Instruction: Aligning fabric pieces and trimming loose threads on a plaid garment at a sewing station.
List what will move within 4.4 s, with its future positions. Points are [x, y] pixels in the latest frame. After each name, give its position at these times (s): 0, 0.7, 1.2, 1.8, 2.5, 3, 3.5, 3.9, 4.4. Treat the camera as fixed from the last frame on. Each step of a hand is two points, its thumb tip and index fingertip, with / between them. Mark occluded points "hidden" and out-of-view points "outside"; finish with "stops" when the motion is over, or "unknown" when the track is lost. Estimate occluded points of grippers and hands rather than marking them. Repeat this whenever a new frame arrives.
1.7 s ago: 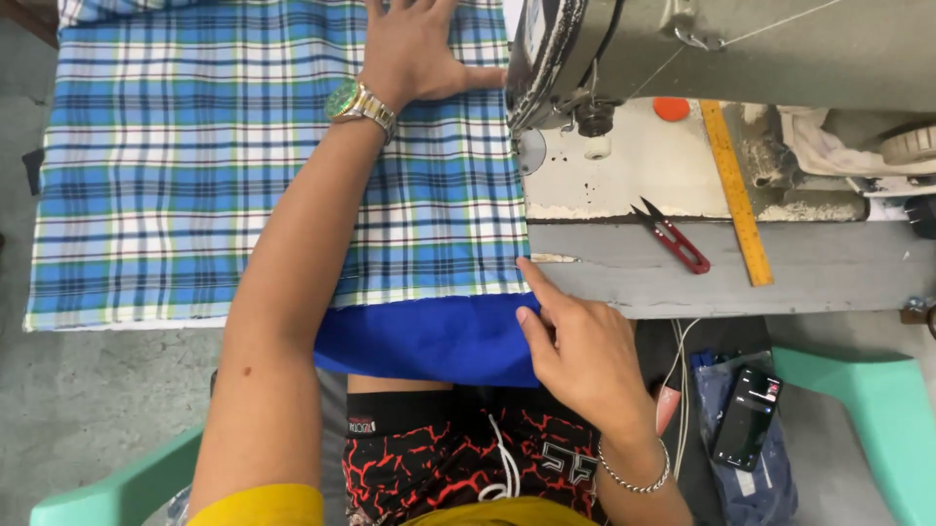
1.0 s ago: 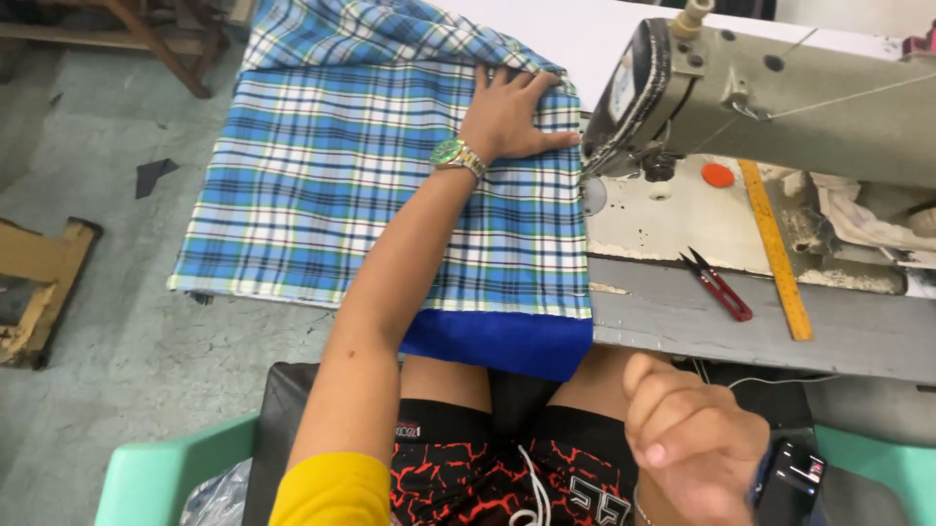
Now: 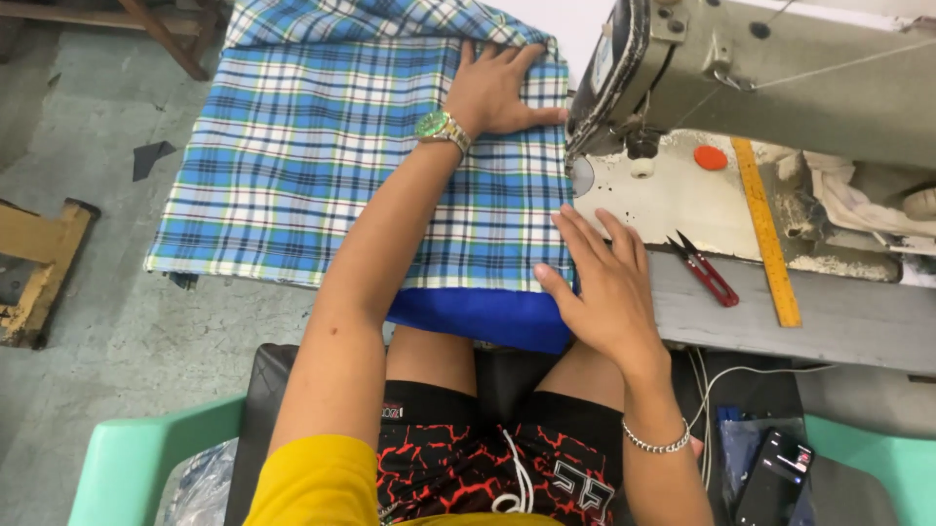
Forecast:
blue plaid fabric: [366, 153] [384, 131] [389, 126] [393, 106] [400, 116] [431, 118] [456, 128] [424, 120] [422, 119]
royal blue fabric piece: [483, 317] [490, 294] [485, 294] [510, 283] [566, 286] [565, 290] [557, 288] [564, 294] [563, 282]
left hand: [568, 117]/[544, 44] [614, 63]/[603, 35] [588, 115]/[606, 88] [507, 162]/[525, 108] [513, 125]/[490, 113] unknown
right hand: [540, 267]/[556, 215] [584, 257]/[599, 206] [591, 260]/[586, 219] [560, 239]/[576, 188] [623, 245]/[649, 195] [626, 245]/[650, 196] [622, 250]/[646, 202] [628, 250]/[647, 203] [572, 242]/[575, 204]

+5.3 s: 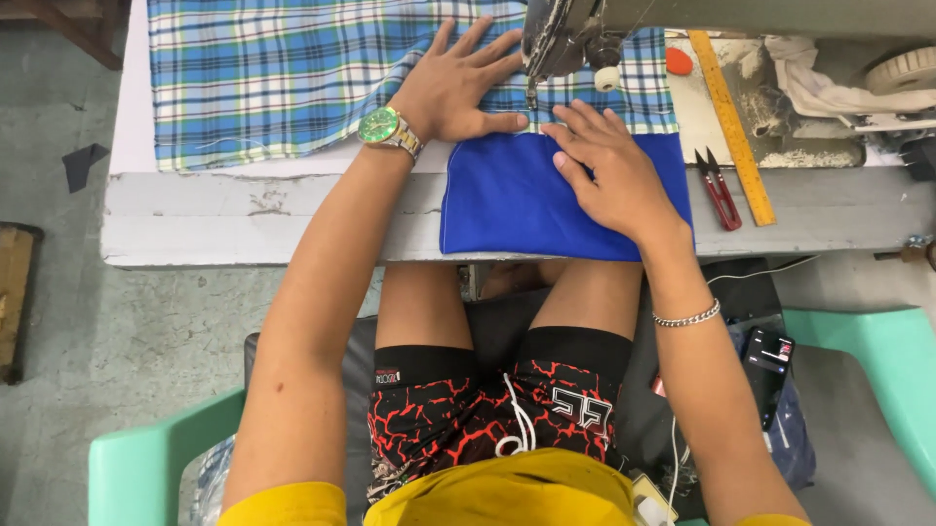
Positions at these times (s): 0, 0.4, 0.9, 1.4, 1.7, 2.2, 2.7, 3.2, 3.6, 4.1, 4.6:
blue plaid fabric: [373, 70] [370, 66] [370, 67] [369, 59] [364, 58] [357, 50] [351, 54] [350, 47] [344, 29] [337, 28] [343, 65]
royal blue fabric piece: [556, 197] [559, 188] [560, 188] [562, 187] [558, 184] [556, 185] [554, 183] [553, 184] [555, 173] stops
red thread snips: [720, 193] [720, 193] [720, 193] [720, 193] [720, 193] [720, 193] [720, 193] [720, 193] [720, 193] [701, 173] [702, 146]
left hand: [526, 124]/[526, 51] [528, 115]/[531, 40] [527, 114]/[530, 40] [526, 113]/[524, 58] [525, 113]/[526, 56] [521, 117]/[527, 58] [521, 116]/[527, 57] [522, 99]/[523, 44] [524, 105]/[532, 55] [522, 103]/[517, 63] [515, 111]/[521, 70]
right hand: [559, 156]/[543, 126] [561, 146]/[544, 113] [560, 145]/[543, 114] [560, 141]/[544, 112] [557, 140]/[541, 111] [553, 140]/[539, 108] [550, 139]/[537, 107] [551, 139]/[537, 108] [573, 122]/[561, 111] [679, 167]/[669, 171] [765, 137]/[825, 94]

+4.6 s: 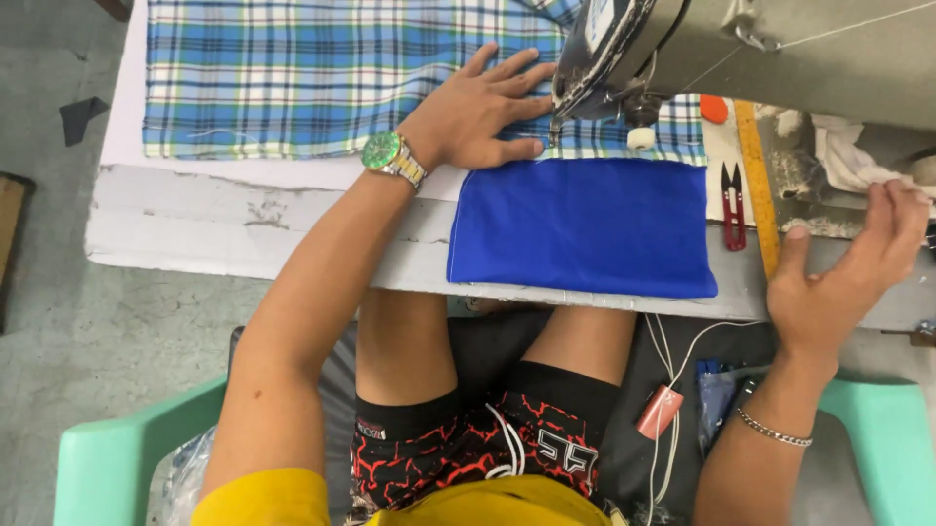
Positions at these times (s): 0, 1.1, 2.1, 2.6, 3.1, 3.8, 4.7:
blue plaid fabric: [366, 76] [368, 59] [363, 61] [363, 63] [362, 62] [364, 62] [356, 32]
left hand: [543, 146]/[554, 100] [544, 150]/[547, 109] [545, 147]/[551, 102] [546, 146]/[552, 101] [548, 144]/[553, 99] [549, 147]/[554, 101] [635, 92]/[622, 87]
right hand: [805, 222]/[875, 185] [831, 235]/[874, 203] [830, 227]/[870, 206] [824, 240]/[872, 203] [825, 235]/[870, 205] [834, 245]/[860, 212] [836, 234]/[894, 194]

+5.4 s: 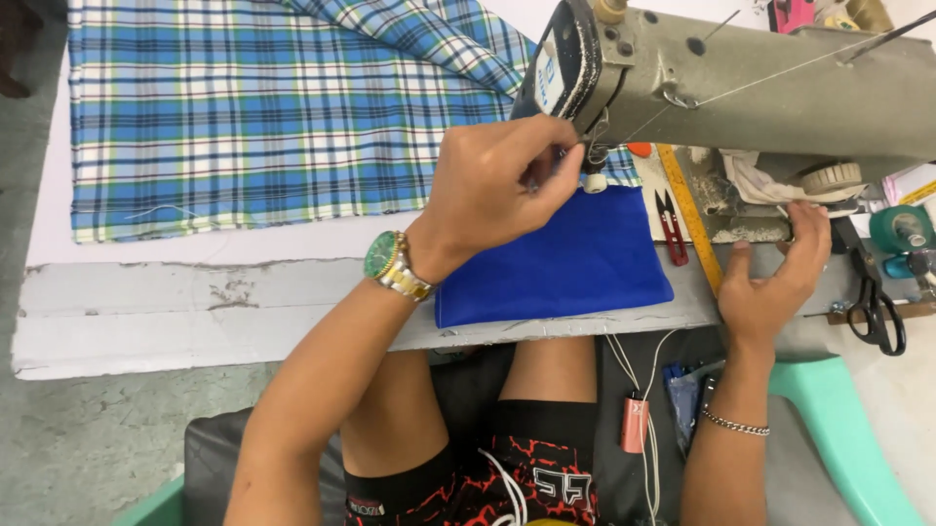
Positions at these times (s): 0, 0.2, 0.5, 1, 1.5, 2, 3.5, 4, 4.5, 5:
white sewing thread: [603, 146] [618, 149] [612, 148] [612, 144] [585, 170] [529, 210] [542, 206] [521, 174] [537, 247] [541, 290]
left hand: [577, 150]/[573, 158] [605, 145]/[598, 138] [587, 142]/[583, 156] [594, 141]/[596, 146] [571, 201]/[558, 218] [500, 241]/[502, 245] [494, 258]/[530, 245] [457, 218]/[482, 197] [517, 233]/[549, 183] [533, 251]/[548, 246]
right hand: [749, 242]/[790, 206] [750, 245]/[790, 208] [748, 246]/[789, 208] [746, 248]/[789, 208] [748, 245]/[788, 211] [585, 238]/[571, 170] [562, 220]/[589, 277] [533, 181]/[552, 219] [535, 286]/[569, 333] [537, 329]/[576, 367]

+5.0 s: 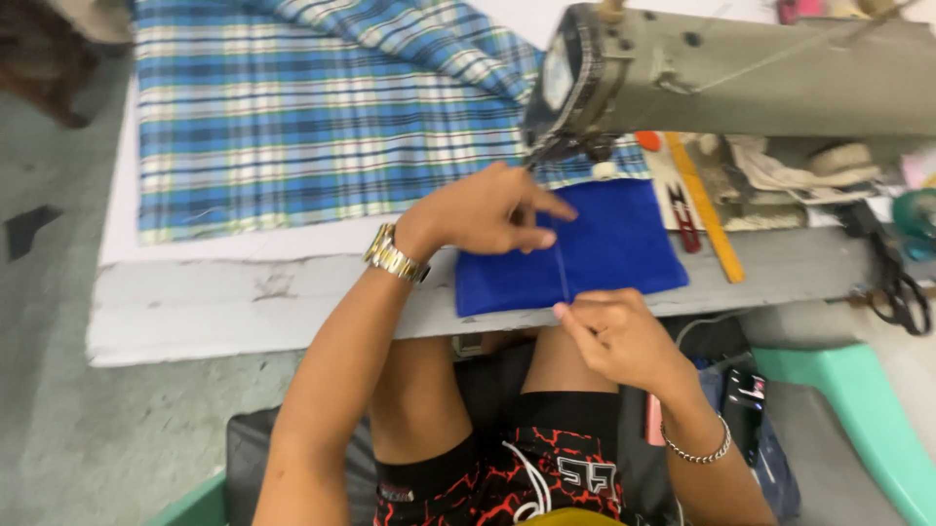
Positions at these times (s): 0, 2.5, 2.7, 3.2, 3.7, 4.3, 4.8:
red thread snips: [684, 221] [684, 221] [684, 221] [686, 201] [634, 213] [601, 231] [584, 217]
white sewing thread: [560, 270] [506, 136] [509, 134] [487, 131] [516, 149] [538, 161] [564, 222]
left hand: [552, 233]/[566, 228] [495, 124]/[496, 150] [499, 125]/[494, 154] [456, 97]/[439, 125] [445, 99]/[435, 122] [521, 176]/[512, 182] [562, 223]/[560, 228]
right hand: [559, 308]/[598, 342] [905, 167]/[883, 173] [724, 220]/[729, 209] [703, 207]/[696, 209] [655, 215]/[639, 217] [574, 221]/[570, 222] [552, 208]/[549, 219]

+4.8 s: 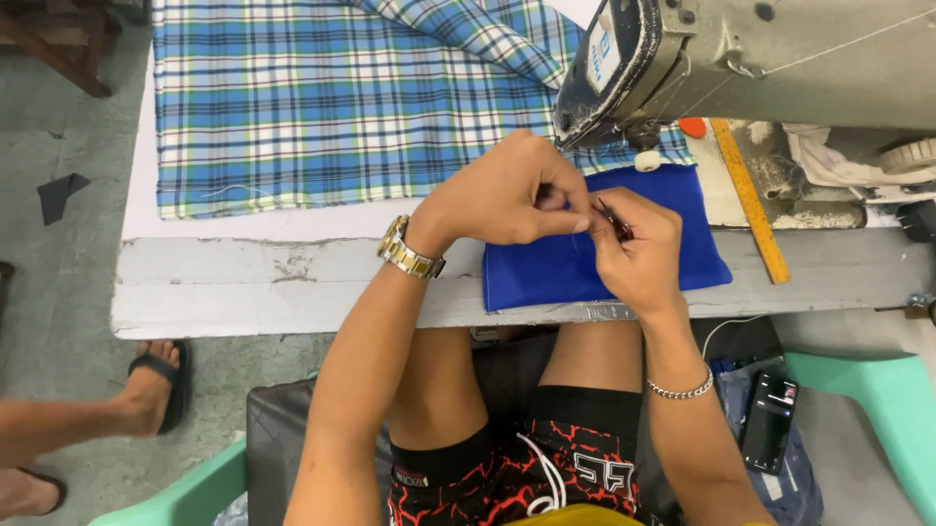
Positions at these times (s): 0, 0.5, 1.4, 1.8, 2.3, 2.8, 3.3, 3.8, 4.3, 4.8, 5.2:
red thread snips: [616, 222] [724, 277] [627, 230] [634, 221] [648, 223] [742, 213] stops
white sewing thread: [591, 219] [633, 241] [616, 174] [630, 204] [631, 215] [554, 164] [551, 158] [556, 159] stops
left hand: [589, 222]/[586, 227] [619, 235]/[610, 244] [606, 165]/[594, 186] [620, 197]/[629, 204] [622, 209]/[629, 216] [554, 157]/[548, 172] stops
right hand: [579, 202]/[575, 214] [683, 258]/[661, 279] [630, 231]/[602, 229] [634, 230]/[605, 230] [659, 230]/[618, 234] [731, 220]/[720, 207] [671, 180]/[688, 147] [600, 153]/[600, 143] [596, 155]/[599, 155] stops

